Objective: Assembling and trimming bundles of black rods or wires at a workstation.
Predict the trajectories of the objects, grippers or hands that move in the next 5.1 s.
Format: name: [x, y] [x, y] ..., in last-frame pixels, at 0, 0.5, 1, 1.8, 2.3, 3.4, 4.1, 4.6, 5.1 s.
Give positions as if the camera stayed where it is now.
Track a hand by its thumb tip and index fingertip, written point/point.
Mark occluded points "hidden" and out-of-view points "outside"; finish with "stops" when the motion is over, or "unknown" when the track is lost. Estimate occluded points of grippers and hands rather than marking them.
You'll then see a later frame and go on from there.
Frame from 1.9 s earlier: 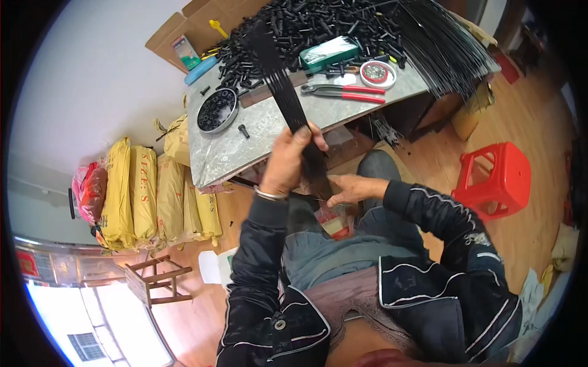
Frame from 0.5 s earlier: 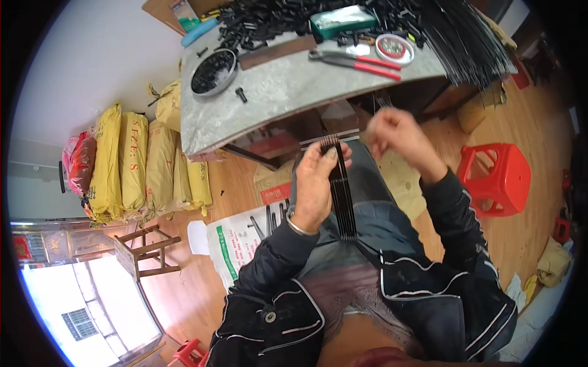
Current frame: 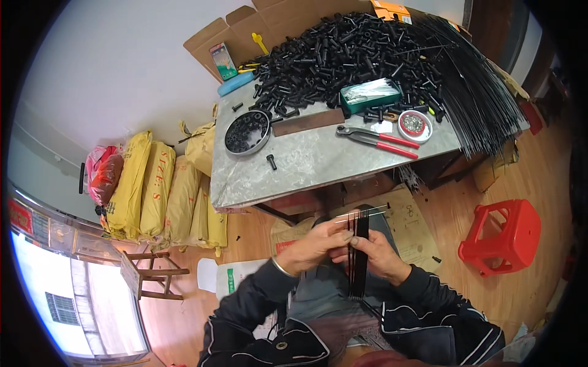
bundle of black rods with tie wire: [358, 257] [361, 235] [365, 232] [359, 240] [356, 251] [352, 261] [351, 256] [351, 256] hidden
black plastic runner sleeve: hidden hidden hidden hidden [320, 223] [305, 206] stops
small thin black plastic latch: hidden hidden hidden hidden [335, 230] [333, 208] stops
left hand: [349, 231]/[360, 219] [297, 81]/[288, 82] [289, 78]/[287, 81] [301, 86]/[293, 80] [338, 240]/[339, 235] [326, 205]/[330, 194] [326, 202]/[326, 195] stops
right hand: [353, 239]/[339, 240] [357, 221]/[344, 221] [361, 219]/[348, 220] [353, 223]/[342, 226] [351, 226]/[344, 229] [345, 234]/[338, 233] stops

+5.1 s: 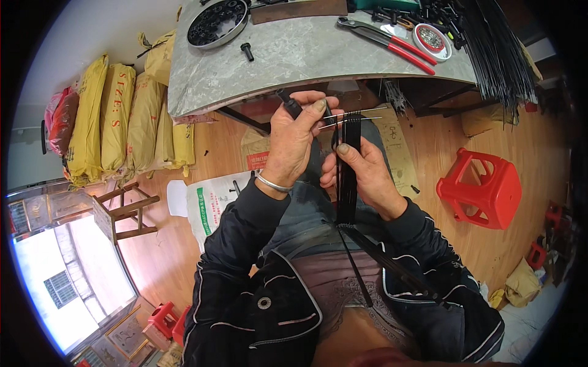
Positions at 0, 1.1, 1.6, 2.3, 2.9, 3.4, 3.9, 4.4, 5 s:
black plastic runner sleeve: [290, 105] [295, 105] [284, 107] [290, 123] [289, 125] [288, 134] [309, 100] [320, 98] [320, 98]
small thin black plastic latch: [329, 111] [331, 114] [326, 113] [314, 114] [312, 115] [314, 119] [323, 120] hidden hidden
left hand: [319, 101]/[322, 94] [324, 104]/[322, 98] [316, 109]/[320, 103] [315, 128]/[317, 117] [314, 128]/[316, 118] [318, 133]/[319, 126] [283, 65]/[321, 88] [327, 88]/[333, 86] [328, 91]/[334, 79]

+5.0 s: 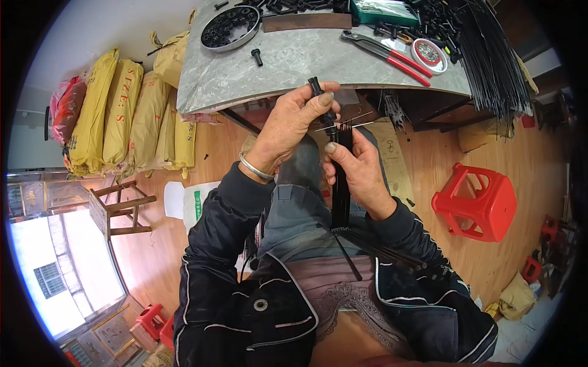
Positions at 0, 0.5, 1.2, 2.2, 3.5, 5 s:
bundle of black rods with tie wire: [342, 183] [341, 182] [341, 182] [340, 181] [347, 187] [328, 149]
black plastic runner sleeve: [322, 103] [327, 103] [323, 104] [322, 106] [335, 114] [339, 93]
left hand: [331, 96]/[336, 87] [333, 99]/[338, 87] [323, 102]/[332, 89] [312, 102]/[327, 93] [334, 146]/[338, 125] [343, 119]/[332, 102]

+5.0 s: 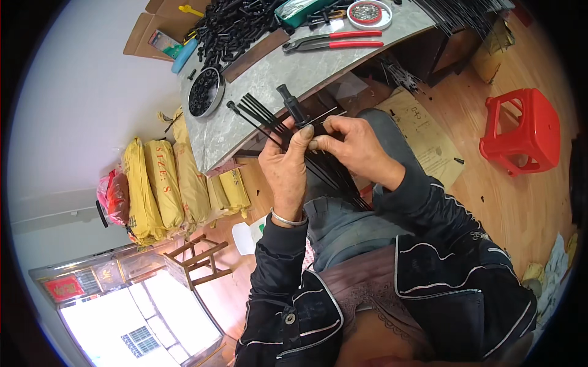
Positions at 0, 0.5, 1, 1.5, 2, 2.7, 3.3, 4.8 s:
bundle of black rods with tie wire: [312, 158] [318, 164] [321, 168] [315, 170] [314, 169] [316, 174] stops
black plastic runner sleeve: [294, 107] [293, 110] [292, 113] [282, 116] [285, 114] [286, 117] [288, 123] [292, 131]
left hand: [307, 128]/[296, 117] [306, 134]/[295, 120] [308, 137]/[295, 125] [297, 141]/[287, 129] [299, 139]/[289, 127] [301, 143]/[289, 130] [302, 150]/[292, 134] [304, 156]/[299, 135]
right hand: [318, 139]/[325, 135] [315, 147]/[329, 152] [312, 147]/[327, 149] [308, 149]/[324, 154] [311, 147]/[319, 147] [314, 149]/[322, 152] [311, 152]/[317, 162] [312, 158]/[320, 153]

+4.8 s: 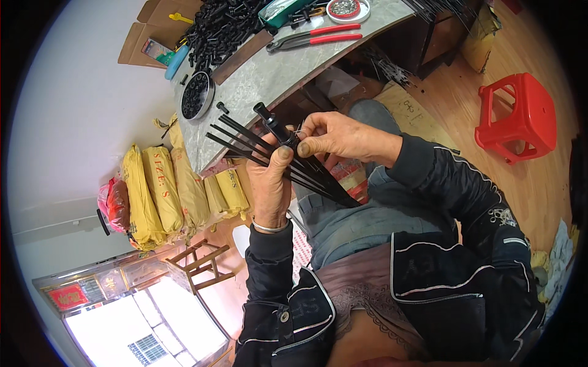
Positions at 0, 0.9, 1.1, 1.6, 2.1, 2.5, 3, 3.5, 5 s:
bundle of black rods with tie wire: [301, 168] [308, 156] [306, 158] [305, 157] [298, 155] [296, 156] [297, 151] [287, 160] [293, 159]
black plastic runner sleeve: [275, 125] [292, 114] [289, 115] [283, 115] [271, 111] [269, 113] [271, 114] [258, 122] [271, 119]
red-handled pliers: [312, 38] [312, 38] [312, 38] [312, 38] [312, 38] [312, 38] [312, 38] [296, 34] [359, 156]
left hand: [287, 148]/[283, 129] [276, 128]/[313, 116] [277, 128]/[314, 116] [274, 130]/[310, 116] [270, 125]/[298, 115] [272, 127]/[293, 116] [277, 129]/[295, 118] [261, 135]/[290, 135] [272, 136]/[303, 135]
right hand: [297, 151]/[305, 146] [307, 149]/[309, 128] [306, 149]/[310, 128] [299, 142]/[295, 125] [299, 138]/[302, 105] [315, 132]/[319, 130] [318, 89]/[319, 87] [299, 39]/[306, 30] [378, 182]/[374, 175]

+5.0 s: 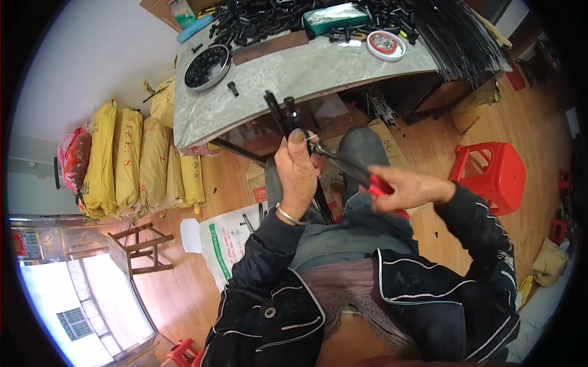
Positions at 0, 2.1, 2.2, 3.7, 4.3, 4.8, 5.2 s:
red-handled pliers: [360, 175] [369, 173] [371, 173] [361, 163] [366, 183] stops
left hand: [292, 131]/[314, 141] [303, 131]/[322, 141] [303, 131]/[322, 141] [312, 122]/[315, 137] [299, 122]/[320, 137] [297, 132]/[317, 140] [302, 130]/[317, 138]
right hand: [373, 203]/[368, 196] [367, 192]/[379, 197] [368, 191]/[382, 196] [375, 186]/[374, 169] [376, 206]/[371, 202] [383, 207]/[377, 201] [381, 194]/[375, 195]

